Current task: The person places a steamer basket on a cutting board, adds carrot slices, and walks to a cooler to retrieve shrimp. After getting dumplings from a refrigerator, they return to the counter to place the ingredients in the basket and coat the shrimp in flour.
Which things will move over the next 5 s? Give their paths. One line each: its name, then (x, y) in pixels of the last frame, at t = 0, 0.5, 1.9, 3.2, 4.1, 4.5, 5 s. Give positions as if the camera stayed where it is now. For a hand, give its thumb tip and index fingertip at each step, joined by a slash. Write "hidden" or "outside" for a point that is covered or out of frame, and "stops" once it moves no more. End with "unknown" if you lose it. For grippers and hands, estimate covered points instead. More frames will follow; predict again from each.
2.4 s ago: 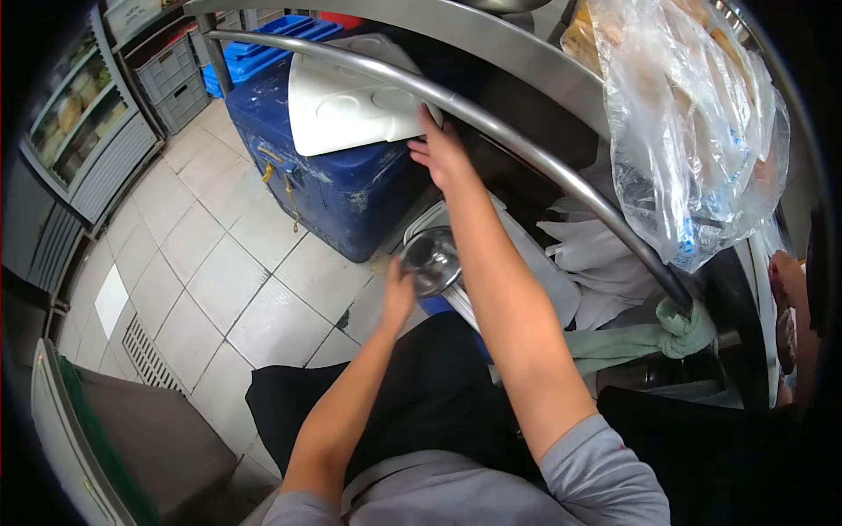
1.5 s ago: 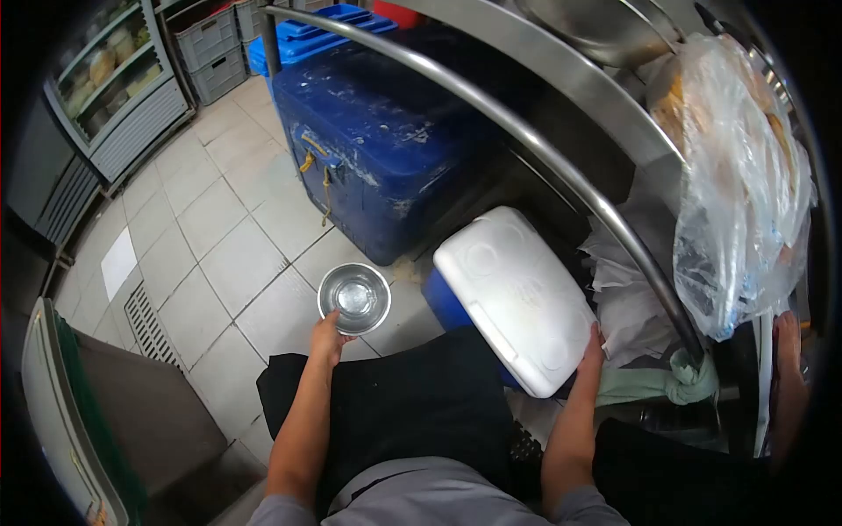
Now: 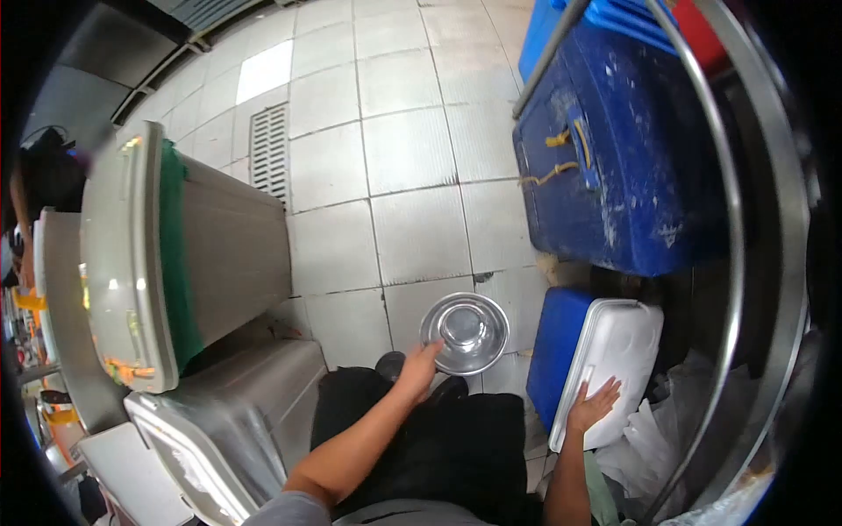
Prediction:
small steel bowl: (464, 333) (337, 401) (98, 67) (50, 139) hidden hidden hidden
left hand: (438, 337)/(444, 341) (288, 401)/(304, 375) (92, 74)/(100, 72) (48, 141)/(52, 140) unknown
right hand: (587, 380)/(616, 375) (539, 420)/(554, 393) outside unknown

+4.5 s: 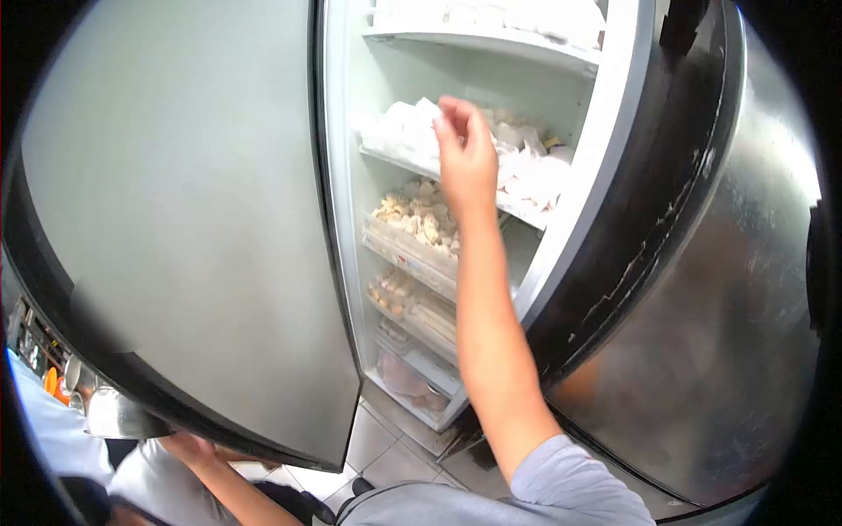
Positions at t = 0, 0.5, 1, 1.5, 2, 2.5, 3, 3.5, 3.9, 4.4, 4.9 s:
small steel bowl: (125, 416) hidden hidden hidden hidden (256, 401) (257, 437) (193, 373) (181, 276) (164, 274) (152, 273)
grey freezer door with grey handle: (191, 224) (186, 201) (186, 201) (186, 201) (177, 221) (445, 178) stops
grey freezer door with brass handle: (281, 236) (281, 236) (281, 236) (281, 236) (281, 236) (281, 236) (281, 236) (290, 180) (272, 154) (189, 150) (189, 150)
handful of white dumplings: hidden hidden hidden (492, 91) (484, 92) hidden (254, 437) (196, 373) (185, 275) (165, 275) (152, 275)
left hand: (154, 409)/(158, 386) (138, 366)/(146, 352) (145, 355)/(154, 343) (148, 354)/(157, 342) (140, 364)/(148, 350) (252, 428)/(254, 412) (248, 455)/(248, 431) (188, 387)/(189, 375) (179, 285)/(183, 281) (170, 248)/(175, 246) (153, 277)/(154, 275)
right hand: (434, 119)/(442, 105) (458, 108)/(473, 116) (459, 115)/(482, 116) (478, 89)/(495, 97) (459, 67)/(470, 82) unknown

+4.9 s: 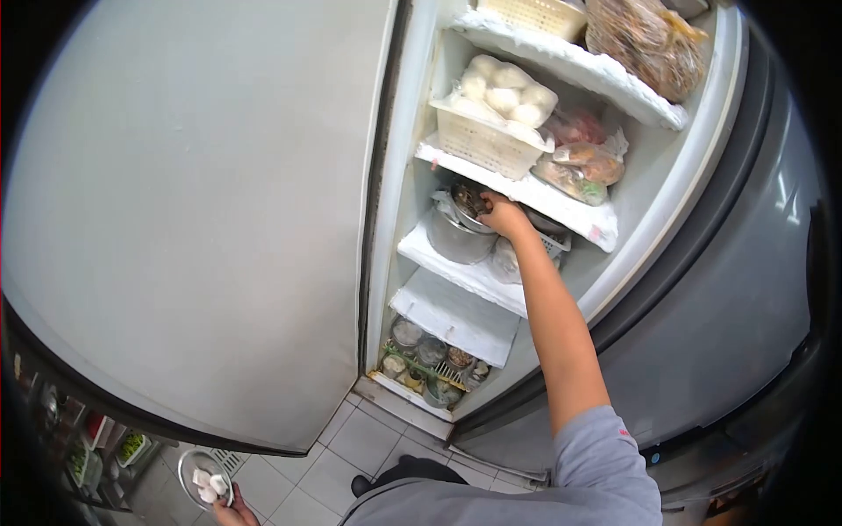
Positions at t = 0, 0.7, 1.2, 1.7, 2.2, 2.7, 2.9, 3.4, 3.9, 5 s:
small steel bowl: (205, 479) (340, 416) (393, 318) (397, 336) (400, 350) (392, 353) (392, 351) (393, 353) (394, 353) (461, 287)
handful of white dumplings: (208, 484) (336, 415) (385, 321) (388, 339) (390, 353) (381, 355) (380, 354) (381, 355) (383, 355) (448, 288)
bunch of raw shrimp: (471, 201) (467, 199) (470, 205) (419, 314) (419, 351) (411, 354) (411, 353) (411, 356) (411, 355) (480, 291)
left hand: (218, 491)/(208, 477) (340, 435)/(332, 415) (385, 339)/(387, 322) (390, 352)/(384, 331) (392, 368)/(383, 345) (382, 370)/(377, 347) (382, 369)/(377, 346) (381, 371)/(376, 347) (383, 369)/(375, 344) (451, 303)/(444, 279)
right hand: (481, 214)/(484, 189) (453, 217)/(472, 186) (462, 212)/(468, 186) (427, 333)/(419, 305) (490, 235)/(489, 217) (495, 180)/(500, 168) (501, 194)/(502, 181) (496, 205)/(495, 184) (495, 209)/(498, 190) (497, 277)/(485, 263)

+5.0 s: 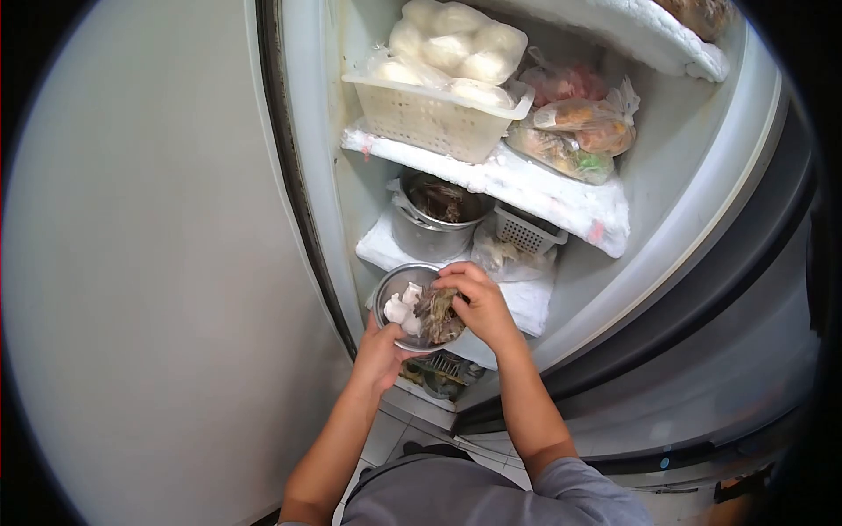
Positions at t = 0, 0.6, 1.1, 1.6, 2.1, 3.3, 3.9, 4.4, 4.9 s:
small steel bowl: (418, 306) (390, 326) (413, 305) (375, 375) (361, 507) (192, 498) (122, 396) (93, 316) (78, 280)
handful of white dumplings: (403, 309) (371, 329) (391, 306) (355, 376) hidden (188, 504) (118, 402) (90, 320) (75, 284)
bunch of raw shrimp: (439, 313) (403, 328) (428, 308) (392, 375) hidden (195, 493) (124, 391) (96, 312) (79, 277)
left hand: (403, 330)/(399, 295) (377, 352)/(372, 319) (399, 332)/(389, 301) (366, 406)/(346, 374) outside/(343, 514) (197, 514)/(186, 502) (121, 406)/(119, 402) (91, 323)/(91, 321) (77, 283)/(75, 285)
right hand: (461, 296)/(442, 281) (452, 216)/(451, 201) (525, 239)/(518, 233) (438, 367)/(431, 361) outside (397, 434)/(403, 421) (200, 379)/(207, 374) (112, 301)/(115, 288) (75, 265)/(72, 261)

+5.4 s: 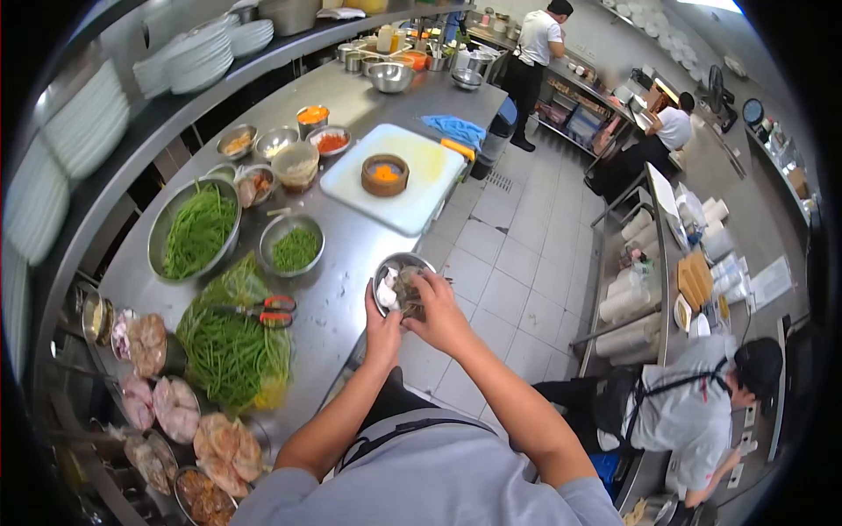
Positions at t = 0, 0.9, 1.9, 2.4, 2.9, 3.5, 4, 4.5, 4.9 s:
small steel bowl: (404, 285) (389, 118) (356, 143) (376, 126) (331, 186) (359, 210) (369, 219) (369, 225) (370, 228)
handful of white dumplings: (388, 291) (385, 119) (357, 146) (389, 139) (385, 156) stops
bunch of raw shrimp: (412, 291) (407, 136) (404, 123) stops
left hand: (399, 311)/(377, 280) (388, 120)/(367, 111) (361, 153)/(333, 151) (377, 147)/(362, 123) (343, 193)/(319, 203) (366, 220)/(345, 227) (362, 231)/(346, 234) (363, 236)/(350, 236) (364, 239)/(350, 239)
right hand: (408, 319)/(416, 273) (421, 130)/(411, 126) (423, 133)/(419, 132) (397, 140)/(381, 134) (388, 149)/(376, 147) (382, 147)/(376, 147) (395, 147)/(390, 145) (396, 158)/(387, 151) (399, 158)/(391, 150)

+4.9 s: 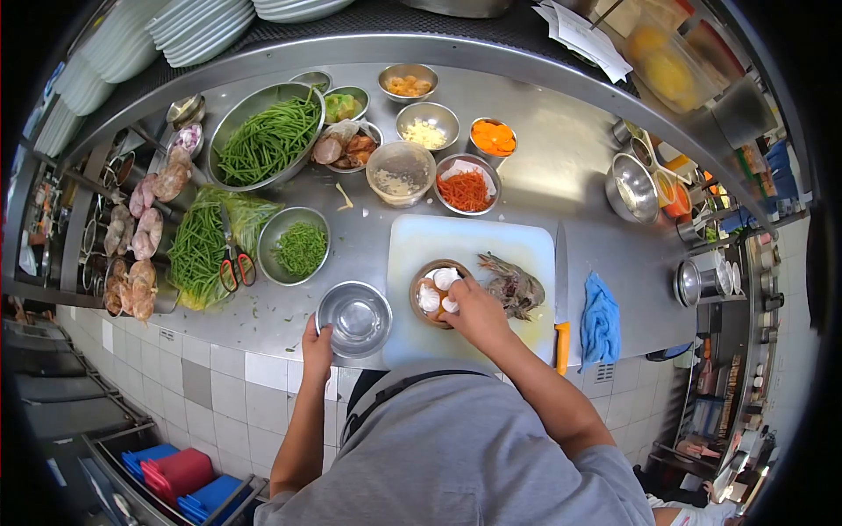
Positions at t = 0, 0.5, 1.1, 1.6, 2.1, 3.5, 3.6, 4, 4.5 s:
small steel bowl: (353, 320) (354, 317) (354, 315) (419, 307) (427, 302) (435, 324) (436, 327) (453, 330) (439, 330)
handful of white dumplings: (439, 292) (442, 291) (500, 239) (553, 152) (595, 97) stops
bunch of raw shrimp: (513, 287) (513, 287) (513, 287) (513, 287) (510, 284) (526, 305) (535, 307) (548, 328) (448, 350)
bamboo steamer basket with carrot slices: (441, 293) (441, 293) (500, 242) (551, 160) (590, 109) stops
left hand: (329, 323)/(327, 306) (329, 320)/(328, 303) (330, 317)/(328, 299) (392, 306)/(389, 284) (396, 299)/(392, 297) (407, 331)/(400, 331) (411, 337)/(405, 339) (430, 344)/(421, 349) (415, 344)/(407, 346)
right hand: (447, 314)/(457, 296) (465, 297)/(463, 282) (527, 241)/(529, 232) (571, 163)/(573, 171) (516, 271)/(522, 248) (539, 286)/(544, 271) (545, 281)/(545, 266) (516, 299)/(513, 278) (492, 324)/(503, 290)

